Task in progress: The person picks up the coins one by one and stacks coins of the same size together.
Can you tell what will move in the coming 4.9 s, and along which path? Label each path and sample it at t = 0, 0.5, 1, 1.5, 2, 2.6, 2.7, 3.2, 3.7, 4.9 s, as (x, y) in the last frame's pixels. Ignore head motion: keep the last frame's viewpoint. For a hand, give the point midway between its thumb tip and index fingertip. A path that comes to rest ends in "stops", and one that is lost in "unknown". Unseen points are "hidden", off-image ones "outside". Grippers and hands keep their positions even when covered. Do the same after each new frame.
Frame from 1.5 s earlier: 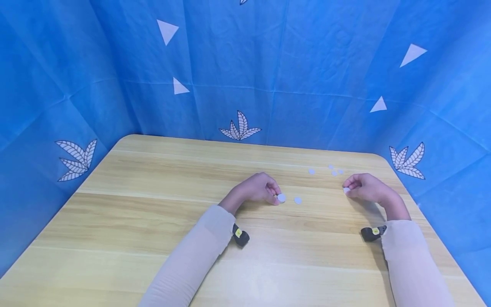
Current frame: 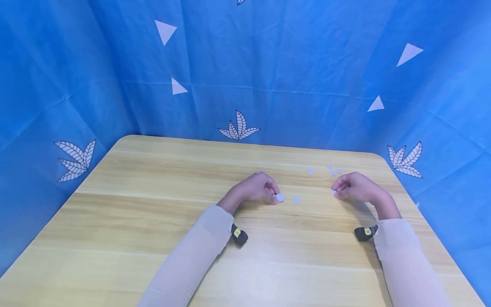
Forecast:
silver coin: (335, 192) (331, 194) (328, 194) (329, 195) (329, 196) (325, 196) (324, 195) (321, 190) (314, 191) (300, 197)
left hand: (275, 200) (277, 199) (289, 196) (296, 200) stops
right hand: (332, 193) (329, 195) (326, 195) (327, 197) (328, 197) (323, 195) (323, 195) (319, 189) (313, 190) (302, 196)

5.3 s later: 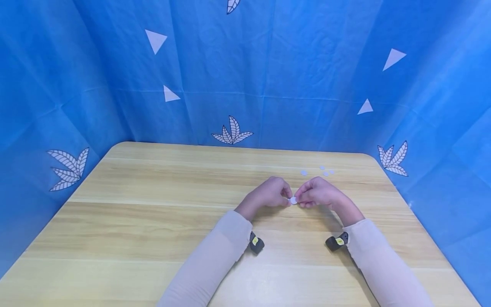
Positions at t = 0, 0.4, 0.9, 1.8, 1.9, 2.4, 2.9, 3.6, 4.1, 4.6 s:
right hand: (295, 199) (294, 200) (294, 200) (301, 188) (304, 183) (302, 168) (300, 173) stops

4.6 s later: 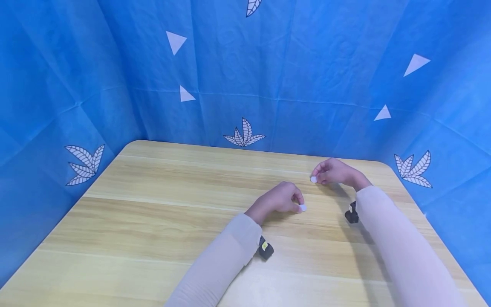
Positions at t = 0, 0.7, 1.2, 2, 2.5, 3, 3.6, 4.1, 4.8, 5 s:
silver coin: (314, 179) (315, 183) (313, 192) (307, 206) (306, 207) stops
right hand: (312, 180) (314, 183) (312, 192) (308, 207) (306, 207) (305, 206) (305, 207) (307, 207) (311, 204) (316, 202)

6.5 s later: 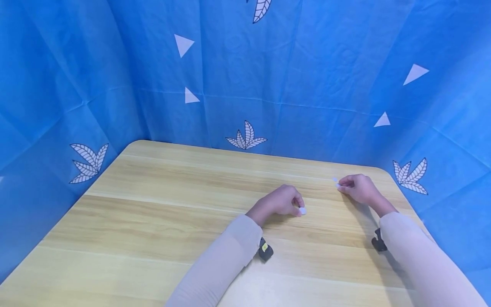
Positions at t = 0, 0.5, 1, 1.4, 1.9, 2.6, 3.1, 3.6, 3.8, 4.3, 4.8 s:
small silver coin: (338, 186) (338, 188) (338, 192) (337, 197) (333, 204) (323, 213) stops
right hand: (336, 186) (336, 188) (336, 192) (335, 198) (330, 206) (322, 215) stops

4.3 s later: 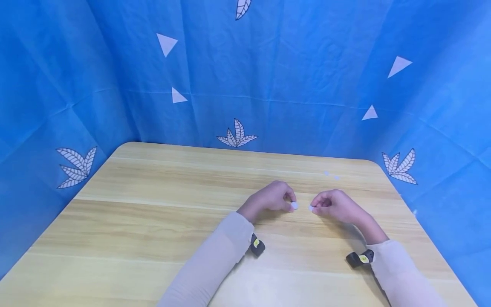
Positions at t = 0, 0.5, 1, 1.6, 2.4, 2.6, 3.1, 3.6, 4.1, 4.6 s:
left hand: (292, 208) (300, 209) (307, 210) stops
right hand: (311, 210) (311, 211) (311, 210) (313, 211) (321, 206) (324, 203) (333, 188) (338, 174) (338, 178) (335, 178)

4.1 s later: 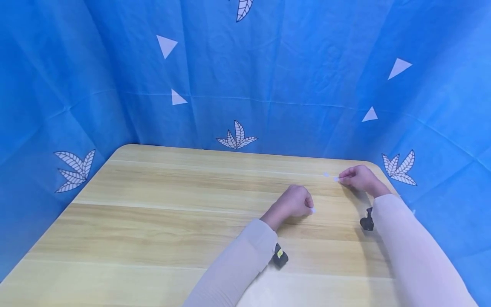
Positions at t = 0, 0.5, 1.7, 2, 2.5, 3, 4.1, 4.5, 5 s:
small silver coin: (337, 179) (337, 179) (337, 179) (338, 179) (340, 182) (343, 188) (323, 205) (317, 210) (316, 210)
right hand: (338, 179) (335, 180) (337, 179) (338, 180) (340, 182) (341, 189) (322, 204) (317, 208) (315, 211)

